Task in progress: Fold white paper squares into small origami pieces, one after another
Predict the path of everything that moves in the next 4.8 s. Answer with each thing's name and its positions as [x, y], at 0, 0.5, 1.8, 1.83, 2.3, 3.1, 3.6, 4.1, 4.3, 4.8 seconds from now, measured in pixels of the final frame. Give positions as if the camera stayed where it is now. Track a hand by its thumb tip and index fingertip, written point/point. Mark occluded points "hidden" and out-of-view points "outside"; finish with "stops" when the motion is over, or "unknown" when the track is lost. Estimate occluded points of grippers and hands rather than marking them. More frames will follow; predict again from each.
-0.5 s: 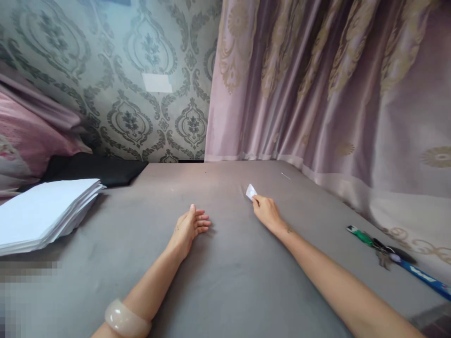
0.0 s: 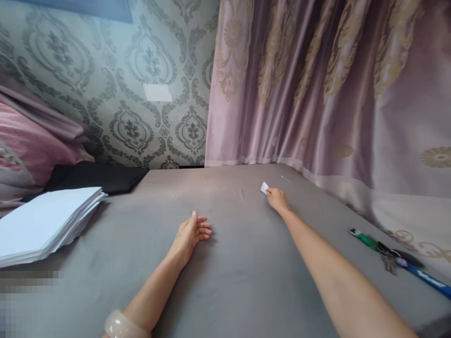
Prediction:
white paper sheet: hidden hidden hidden hidden hidden [36, 217] [38, 216] [91, 182] [141, 197] [198, 232]
left hand: [198, 213]/[207, 219] [200, 214]/[207, 220] [204, 253]/[202, 255] [199, 253]/[199, 256] [94, 233]/[100, 231] [10, 257]/[8, 236] [10, 249]/[9, 239] [73, 201]/[84, 201] [134, 195]/[140, 193] [185, 247]/[184, 236]
right hand: [269, 193]/[265, 191] [271, 195]/[269, 190] [226, 231]/[221, 227] [226, 230]/[221, 226] [225, 228]/[221, 223] [224, 229]/[221, 222] [224, 229]/[220, 222] [223, 228]/[218, 223] [228, 222]/[224, 214] [227, 233]/[224, 211]

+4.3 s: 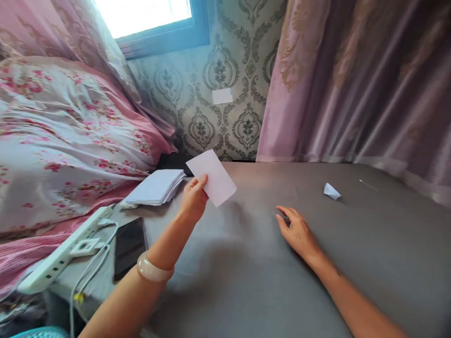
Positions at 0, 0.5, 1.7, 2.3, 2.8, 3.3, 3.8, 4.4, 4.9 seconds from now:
white paper sheet: [212, 177] [250, 217] [257, 217] [258, 218] [258, 217] [259, 212] [266, 226] [266, 220] [265, 217]
left hand: [209, 174]/[211, 174] [238, 225]/[238, 216] [242, 220]/[238, 217] [249, 228]/[258, 226] [262, 233]/[260, 230] [252, 210]/[253, 211] [242, 226]/[254, 219] [253, 228]/[257, 232] [251, 222]/[250, 228]
right hand: [280, 216]/[275, 207] [278, 226]/[276, 204] [278, 227]/[284, 238] [279, 233]/[260, 227] [277, 232]/[271, 236] [280, 211]/[281, 206] [281, 225]/[276, 224] [296, 239]/[279, 230] [280, 223]/[283, 232]

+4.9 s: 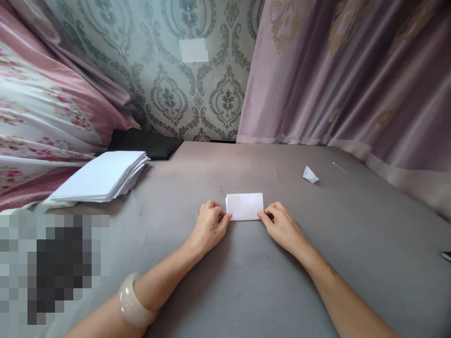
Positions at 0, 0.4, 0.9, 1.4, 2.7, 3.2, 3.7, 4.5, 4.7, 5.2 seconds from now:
white paper sheet: [245, 207] [244, 207] [243, 208] [243, 208] [241, 208] [240, 203] [233, 205] [230, 202] stops
left hand: [229, 214]/[228, 220] [228, 212]/[226, 221] [229, 213]/[225, 221] [230, 215]/[234, 211] [224, 220]/[225, 208] [227, 216]/[226, 214] [224, 216]/[227, 220] [225, 219]/[226, 223] [225, 217]/[225, 222] [225, 214]/[224, 218]
right hand: [260, 212]/[262, 220] [259, 212]/[264, 220] [258, 212]/[263, 220] [258, 213]/[258, 209] [257, 224]/[250, 223] [258, 216]/[249, 206] [255, 221]/[239, 212] [248, 213]/[246, 218] [247, 208]/[248, 215] [245, 205]/[249, 208]

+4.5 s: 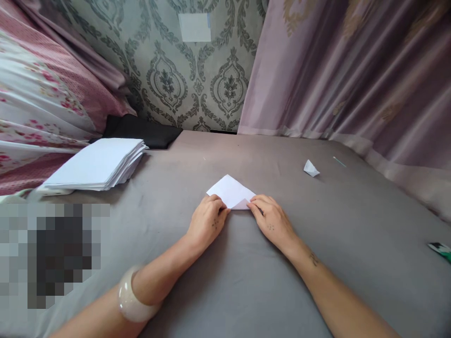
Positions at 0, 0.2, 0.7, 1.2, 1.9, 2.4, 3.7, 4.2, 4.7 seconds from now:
left hand: [227, 210]/[228, 213] [227, 207]/[227, 213] [227, 204]/[226, 208] [227, 204]/[225, 208] [223, 207]/[238, 199] [225, 207]/[238, 199] [218, 196]/[213, 187] [222, 212]/[228, 206] [228, 216]/[243, 211]
right hand: [251, 205]/[248, 209] [250, 200]/[249, 206] [247, 196]/[251, 199] [246, 197]/[250, 200] [248, 198]/[255, 201] [237, 212]/[234, 203] [243, 203]/[247, 199] [254, 205]/[241, 206] [260, 214]/[244, 213]

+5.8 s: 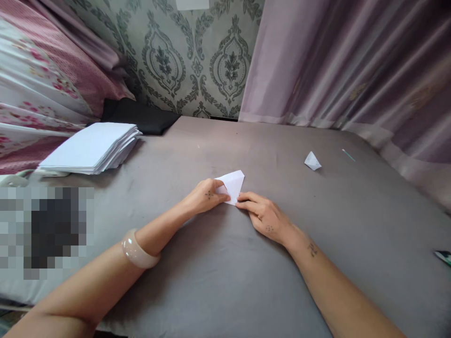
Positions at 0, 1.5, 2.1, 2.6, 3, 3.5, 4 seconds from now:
left hand: [230, 198]/[225, 198] [221, 187]/[218, 190] [221, 193]/[221, 195] [231, 222]/[223, 197] [219, 205]/[219, 189] [232, 196]/[238, 196] [233, 204]/[237, 198]
right hand: [250, 209]/[233, 208] [247, 207]/[231, 209] [245, 207]/[231, 209] [244, 207]/[227, 202] [236, 213]/[227, 205] [242, 212]/[229, 206] [257, 196]/[248, 192]

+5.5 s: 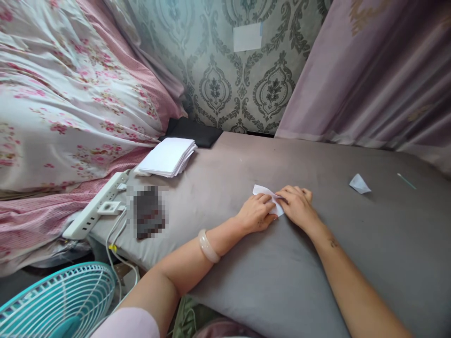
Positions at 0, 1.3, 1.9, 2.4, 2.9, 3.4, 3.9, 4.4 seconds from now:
white paper sheet: [271, 199] [273, 207] [277, 207] [278, 205] stops
left hand: [278, 217]/[276, 209] [274, 213]/[271, 196] [274, 213]/[273, 197] [272, 212]/[274, 190] [274, 212]/[274, 211] [272, 212]/[276, 196] stops
right hand: [278, 197]/[274, 197] [281, 202]/[273, 201] [295, 207]/[284, 200] [297, 206]/[286, 192] [296, 206]/[284, 199] [290, 209]/[279, 203] [300, 210]/[287, 205] [305, 211]/[299, 201]

